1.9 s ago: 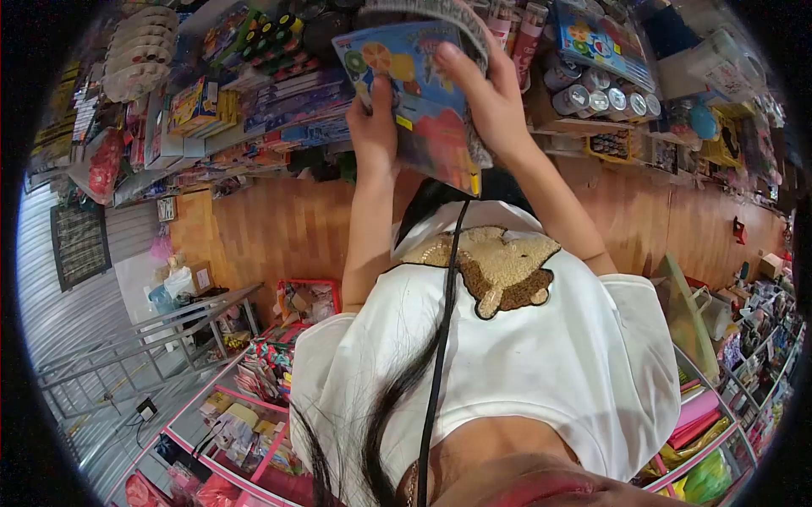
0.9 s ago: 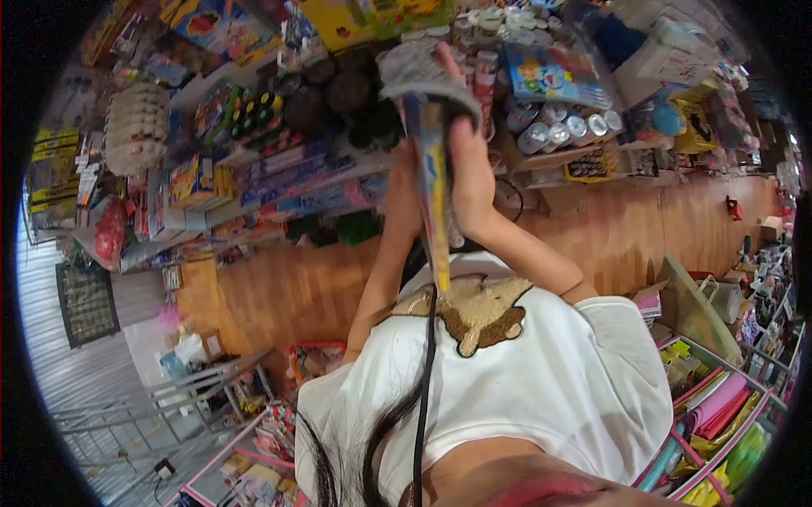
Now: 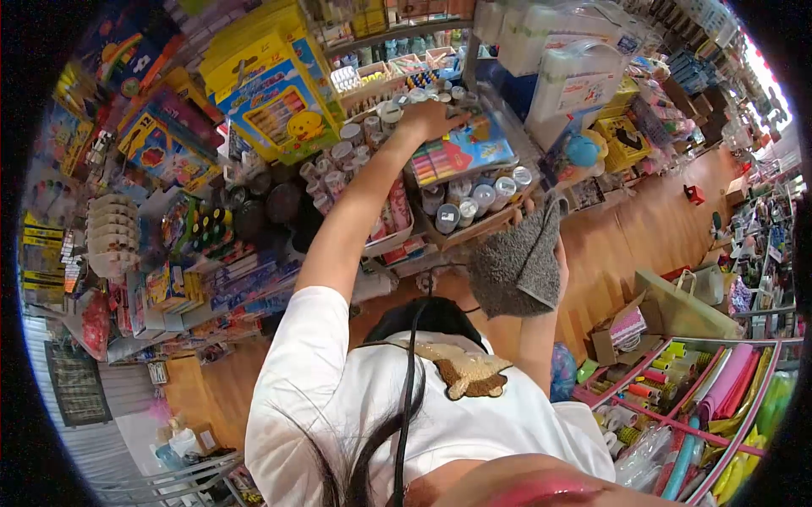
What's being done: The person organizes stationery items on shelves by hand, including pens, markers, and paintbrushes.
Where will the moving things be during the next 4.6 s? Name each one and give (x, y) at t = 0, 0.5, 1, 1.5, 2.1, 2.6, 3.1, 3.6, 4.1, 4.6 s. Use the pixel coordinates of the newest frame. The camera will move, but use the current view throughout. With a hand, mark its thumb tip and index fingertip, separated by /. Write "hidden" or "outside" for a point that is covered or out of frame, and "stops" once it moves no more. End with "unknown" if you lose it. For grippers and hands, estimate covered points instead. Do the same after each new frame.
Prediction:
gray cleaning cloth: (516, 264) (520, 277) (519, 276) (519, 271) (377, 254) (243, 250) (268, 254) (259, 259) stops
metal display hook: hidden hidden hidden (470, 83) (273, 349) (244, 462) (238, 485) (239, 429) (190, 406) (145, 373)
left hand: (472, 121)/(439, 123) (449, 25)/(457, 37) outside (472, 84)/(480, 95) (282, 357)/(289, 356) (258, 466)/(262, 464) (249, 487)/(251, 483) (241, 430)/(245, 426) (191, 411)/(195, 408) (147, 389)/(151, 383)
right hand: (556, 235)/(540, 206) (555, 250)/(536, 229) (548, 248)/(533, 236) (544, 241)/(528, 239) (366, 226)/(356, 230) (248, 261)/(236, 256) (261, 279)/(248, 259) (229, 382)/(221, 381) (195, 401)/(185, 402) (141, 365)/(134, 366)

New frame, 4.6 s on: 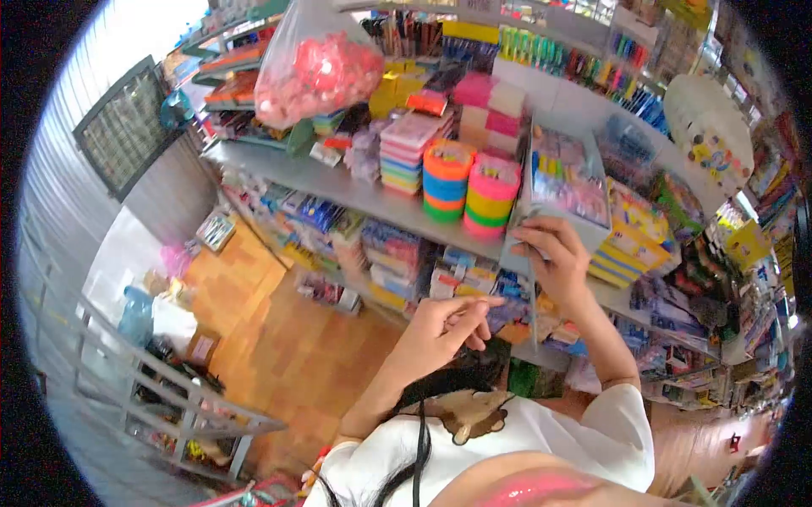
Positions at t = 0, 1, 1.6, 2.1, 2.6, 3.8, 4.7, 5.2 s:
metal display hook: (532, 279) outside outside outside hidden hidden (695, 384) (700, 373)
left hand: (482, 312)/(497, 308) (520, 25)/outside (517, 40)/(524, 10) (518, 43)/(523, 11) (481, 6)/outside unknown
right hand: (520, 252)/(517, 233) outside outside outside (665, 48)/(675, 49) unknown

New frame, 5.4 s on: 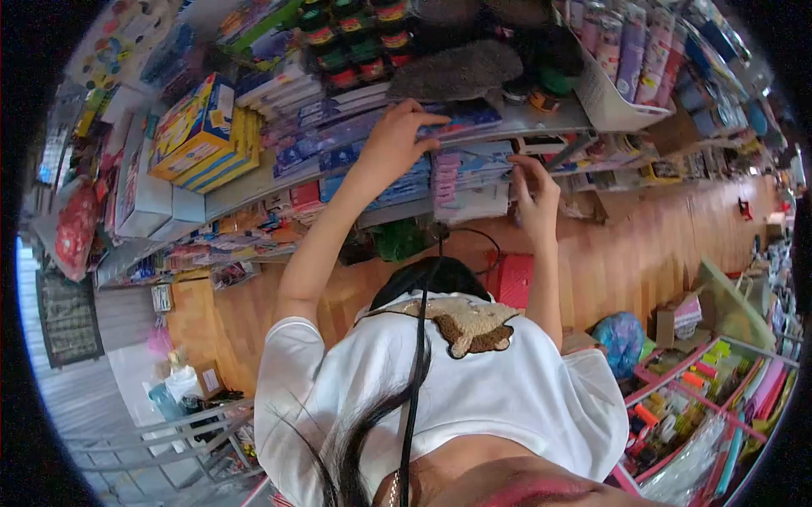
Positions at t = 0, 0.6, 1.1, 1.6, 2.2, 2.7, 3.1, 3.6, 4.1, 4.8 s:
metal display hook: (492, 158) (375, 159) hidden hidden hidden hidden hidden hidden hidden hidden
long blue packaged ruler: (412, 131) (242, 209) (39, 259) hidden hidden hidden hidden (47, 262) (131, 306) (169, 326)
left hand: (436, 144)/(446, 122) (227, 230)/(218, 175) unknown
right hand: (516, 170)/(514, 161) (390, 146)/(386, 151) (104, 217)/(100, 215) unknown

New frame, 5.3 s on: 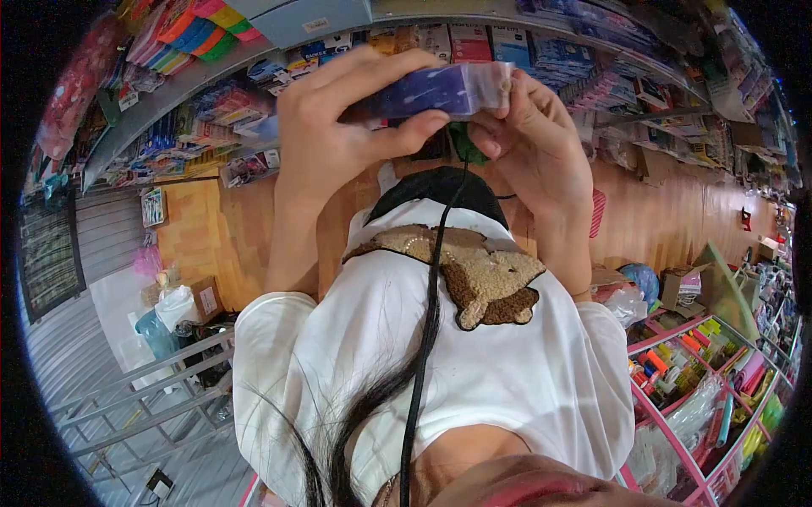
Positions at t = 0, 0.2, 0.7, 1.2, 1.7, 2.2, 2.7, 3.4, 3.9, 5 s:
long blue packaged ruler: (374, 104) (476, 80) (491, 93) (495, 90) (479, 100) (314, 69) (137, 7) hidden hidden hidden
left hand: (440, 116)/(427, 59) (456, 99)/(450, 39) (477, 99)/(479, 77) (490, 88)/(484, 71) (478, 98)/(474, 81) (319, 82)/(305, 45) unknown
right hand: (529, 75)/(491, 91) (524, 77)/(496, 85) (505, 90)/(492, 93) (504, 91)/(499, 92) (495, 91)/(486, 100) (494, 64)/(492, 70) unknown

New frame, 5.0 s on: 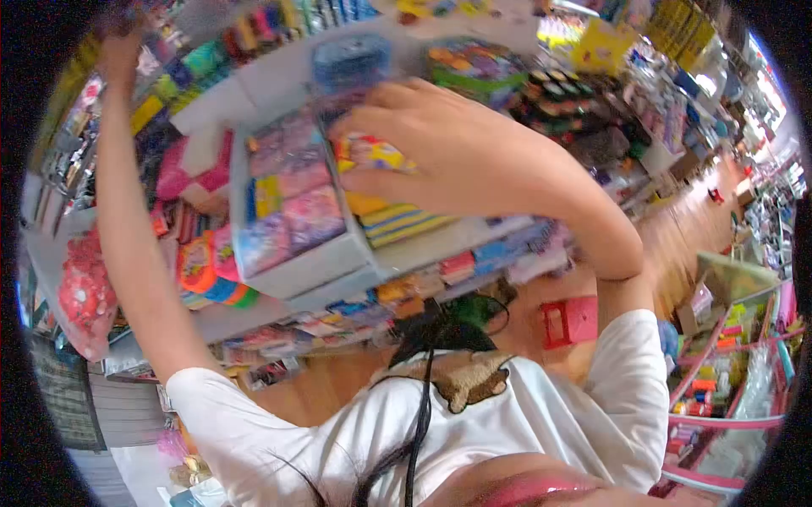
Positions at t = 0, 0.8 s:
left hand: (145, 19)/(136, 31) (566, 207)/(564, 191)
right hand: (362, 172)/(355, 122) (587, 214)/(585, 203)

